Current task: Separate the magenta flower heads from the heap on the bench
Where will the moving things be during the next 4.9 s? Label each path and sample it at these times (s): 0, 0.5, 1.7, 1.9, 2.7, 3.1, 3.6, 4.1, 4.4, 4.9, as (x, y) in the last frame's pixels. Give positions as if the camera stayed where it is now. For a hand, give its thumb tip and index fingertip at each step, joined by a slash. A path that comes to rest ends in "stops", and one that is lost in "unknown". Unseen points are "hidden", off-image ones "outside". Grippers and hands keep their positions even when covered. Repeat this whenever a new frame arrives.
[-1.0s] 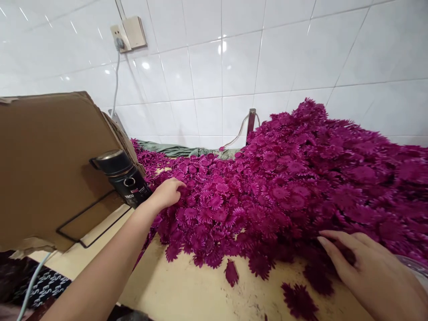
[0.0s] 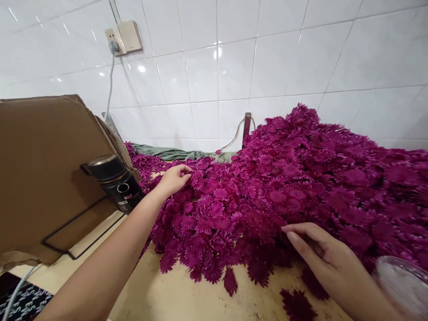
magenta flower head: hidden (247, 207) (217, 188) (219, 190) hidden hidden hidden hidden hidden hidden
magenta flower head: hidden hidden hidden hidden hidden (290, 220) (281, 214) (288, 219) (290, 222) (282, 215)
left hand: (190, 175)/(193, 173) (240, 205)/(244, 195) (211, 187)/(210, 186) (224, 192)/(221, 187) (264, 199)/(268, 187) (284, 214)/(290, 215) (269, 209)/(276, 218) (271, 216)/(280, 207) (290, 229)/(297, 219) (281, 215)/(282, 217)
right hand: (286, 233)/(280, 231) (244, 191)/(243, 200) (214, 189)/(212, 189) (224, 183)/(230, 190) (312, 208)/(332, 231) (296, 222)/(290, 221) (280, 212)/(291, 230) (288, 215)/(293, 228) (295, 216)/(292, 226) (284, 216)/(290, 233)

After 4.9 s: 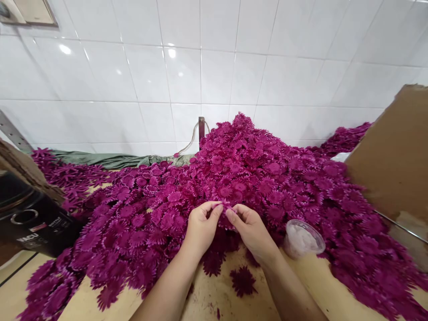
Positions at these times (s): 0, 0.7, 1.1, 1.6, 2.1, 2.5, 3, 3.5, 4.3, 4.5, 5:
magenta flower head: (225, 208) (234, 214) (229, 209) (221, 191) (232, 202) (228, 192) (231, 198) (230, 193) hidden hidden hidden
magenta flower head: hidden hidden hidden hidden hidden hidden hidden hidden (243, 188) (243, 189) (231, 188)
left hand: (225, 207)/(226, 210) (228, 208)/(225, 193) (229, 207)/(229, 215) (220, 193)/(220, 192) (230, 195)/(223, 210) (227, 197)/(227, 203) (238, 200)/(230, 210) (232, 196)/(228, 201) (225, 183)/(214, 196) (223, 190)/(220, 183) (231, 189)/(228, 190)
right hand: (226, 208)/(232, 221) (233, 214)/(237, 224) (235, 220)/(237, 228) (244, 230)/(247, 235) (232, 212)/(231, 214) (239, 205)/(237, 205) (236, 195)/(231, 196) (232, 198)/(232, 206) (243, 191)/(243, 193) (245, 191)/(245, 193) (239, 199)/(236, 195)

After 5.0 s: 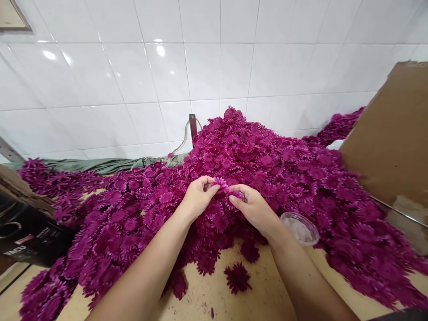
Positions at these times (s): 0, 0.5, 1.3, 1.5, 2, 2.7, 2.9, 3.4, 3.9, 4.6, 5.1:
magenta flower head: (221, 185) (235, 189) (227, 184) (228, 195) (229, 192) (229, 193) (229, 194) (239, 195) hidden hidden hidden
magenta flower head: hidden hidden hidden hidden hidden hidden hidden (201, 178) (203, 189) stops
magenta flower head: hidden hidden hidden hidden hidden hidden hidden hidden (230, 196) (220, 204) (225, 203)
left hand: (221, 186)/(218, 187) (224, 179)/(209, 191) (223, 187)/(224, 179) (226, 196)/(231, 187) (230, 196)/(233, 186) (228, 196)/(233, 191) (224, 190)/(225, 191) (203, 179)/(203, 172) (239, 208)/(235, 193) (222, 196)/(216, 210) (231, 203)/(226, 211)
right hand: (229, 196)/(227, 192) (235, 182)/(240, 197) (231, 181)/(229, 185) (229, 183)/(226, 187) (231, 184)/(230, 186) (231, 188)/(230, 186) (225, 197)/(226, 187) (233, 198)/(232, 189) (234, 186)/(235, 199) (232, 186)/(234, 173) (238, 178)/(234, 178)

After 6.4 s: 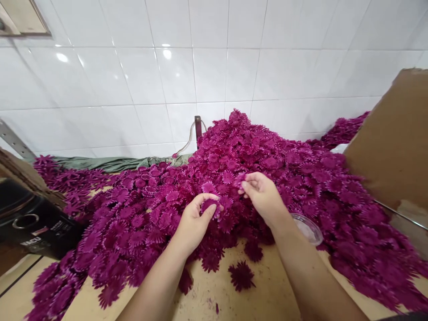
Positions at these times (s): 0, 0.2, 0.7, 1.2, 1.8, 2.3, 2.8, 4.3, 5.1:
magenta flower head: (240, 183) (228, 198) (224, 201) (224, 200) (229, 204) (221, 193) (209, 191) hidden hidden
magenta flower head: hidden hidden hidden hidden hidden hidden hidden (230, 186) (240, 181)
left hand: (218, 205)/(219, 203) (223, 205)/(224, 203) (217, 203)/(217, 202) (210, 204)/(212, 205) (223, 204)/(223, 199) (221, 198)/(217, 202) (209, 196)/(201, 202) (221, 203)/(220, 193) (220, 189)/(217, 189)
right hand: (243, 182)/(247, 181) (225, 195)/(230, 194) (218, 200)/(221, 201) (222, 196)/(229, 209) (224, 199)/(226, 203) (227, 192)/(232, 211) (237, 186)/(242, 176) (229, 185)/(232, 185) (235, 180)/(236, 175)

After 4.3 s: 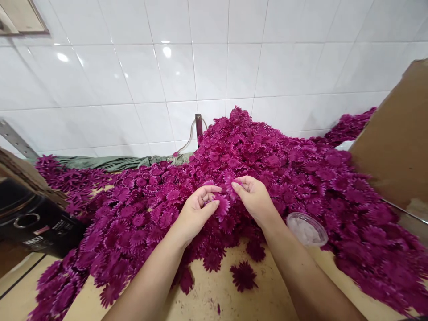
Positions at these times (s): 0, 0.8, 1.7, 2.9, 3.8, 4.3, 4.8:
magenta flower head: (231, 185) (242, 179) (218, 189) (219, 193) (210, 192) stops
left hand: (223, 202)/(221, 192) (221, 188)/(219, 188) (218, 187)/(212, 196) (224, 200)/(219, 194) (214, 183)/(211, 203) (221, 201)/(215, 194) (214, 194)/(207, 202)
right hand: (230, 183)/(234, 184) (237, 178)/(238, 174) (215, 193)/(216, 184) (223, 188)/(223, 189) (209, 204)/(208, 196) (219, 191)/(221, 197) (221, 185)/(234, 199)

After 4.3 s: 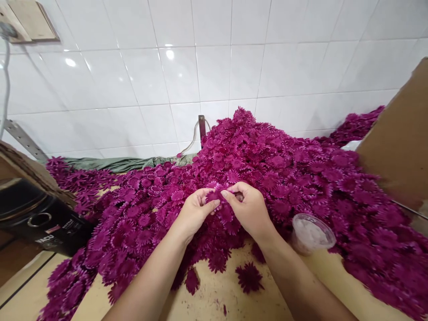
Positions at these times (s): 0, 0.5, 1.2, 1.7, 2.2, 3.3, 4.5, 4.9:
magenta flower head: hidden hidden (241, 194) (227, 201) (220, 196) (239, 198) (216, 189) (214, 197)
left hand: (225, 201)/(219, 195) (218, 195)/(211, 202) (216, 203)/(221, 196) (205, 184)/(196, 193) (219, 194)/(216, 191) (201, 182)/(200, 187) (218, 192)/(219, 181) (216, 192)/(219, 188)
right hand: (223, 192)/(225, 197) (226, 185)/(238, 200) (227, 192)/(240, 195) (221, 203)/(225, 195) (226, 198)/(223, 192) (242, 194)/(237, 186) (221, 186)/(225, 190) (225, 186)/(227, 175)

